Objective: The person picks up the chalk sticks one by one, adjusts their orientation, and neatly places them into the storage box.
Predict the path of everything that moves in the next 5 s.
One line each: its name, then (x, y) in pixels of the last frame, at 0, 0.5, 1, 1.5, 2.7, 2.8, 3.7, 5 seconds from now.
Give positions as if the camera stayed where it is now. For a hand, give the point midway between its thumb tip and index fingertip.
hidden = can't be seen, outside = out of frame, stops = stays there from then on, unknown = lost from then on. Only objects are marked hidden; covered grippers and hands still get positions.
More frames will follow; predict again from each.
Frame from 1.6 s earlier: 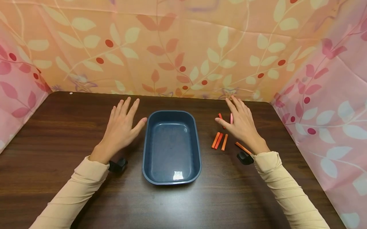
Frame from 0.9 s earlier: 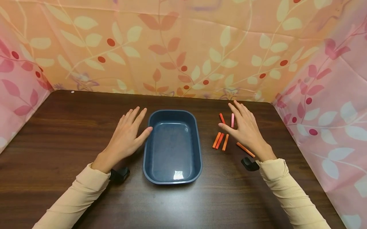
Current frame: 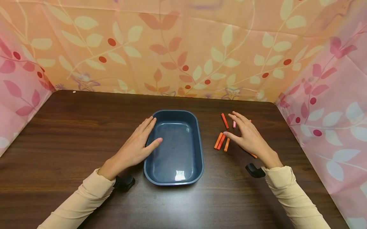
orange chalk stick: (227, 144) (227, 144) (227, 144) (227, 144) (228, 146) (228, 146) (231, 136) (203, 124)
right hand: (226, 124) (226, 131) (226, 136) (227, 141) (227, 148) (227, 148) (230, 139) (202, 127)

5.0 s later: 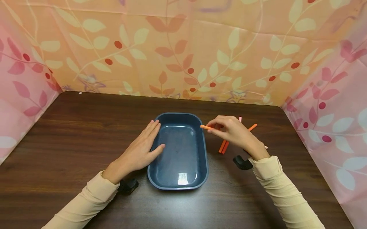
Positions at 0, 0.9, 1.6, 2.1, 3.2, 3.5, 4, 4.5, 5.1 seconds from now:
orange chalk stick: (208, 128) (191, 124) (181, 125) (178, 123) (174, 127) (174, 128) (175, 128) stops
right hand: (207, 131) (191, 127) (180, 127) (177, 125) (172, 127) (173, 127) (175, 126) (174, 127) (177, 126)

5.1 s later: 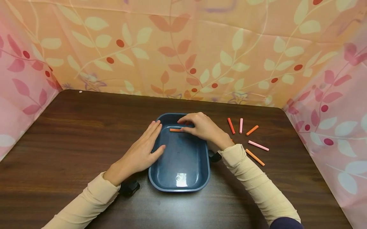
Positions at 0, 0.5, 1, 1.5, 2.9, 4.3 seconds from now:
right hand: (179, 127) (185, 126) (194, 127) (207, 129) (233, 144) (250, 155)

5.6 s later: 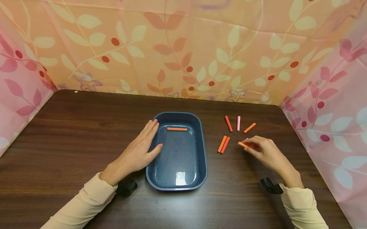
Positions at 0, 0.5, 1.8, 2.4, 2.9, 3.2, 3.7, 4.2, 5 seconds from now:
orange chalk stick: (245, 146) (235, 140) (205, 128) (193, 127) (182, 129) (178, 130) (174, 130) (174, 130) (175, 133)
right hand: (244, 148) (234, 142) (203, 130) (190, 130) (180, 131) (176, 131) (173, 130) (172, 131) (175, 133)

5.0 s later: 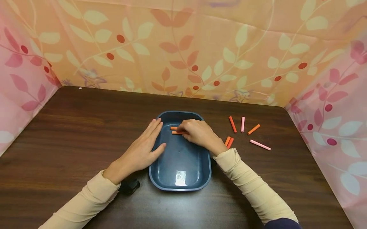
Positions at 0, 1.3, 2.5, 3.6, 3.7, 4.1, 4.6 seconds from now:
right hand: (179, 133) (181, 128) (213, 131) (247, 139) (248, 139) (254, 141) (256, 145)

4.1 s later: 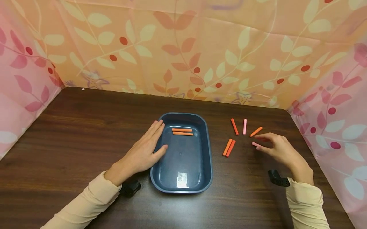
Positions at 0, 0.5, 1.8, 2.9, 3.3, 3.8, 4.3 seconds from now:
pink chalk stick: (257, 145) (259, 146) (245, 138) (225, 135) (222, 134) (214, 130) (201, 127)
right hand: (256, 144) (258, 147) (245, 141) (224, 137) (222, 135) (213, 132) (201, 129)

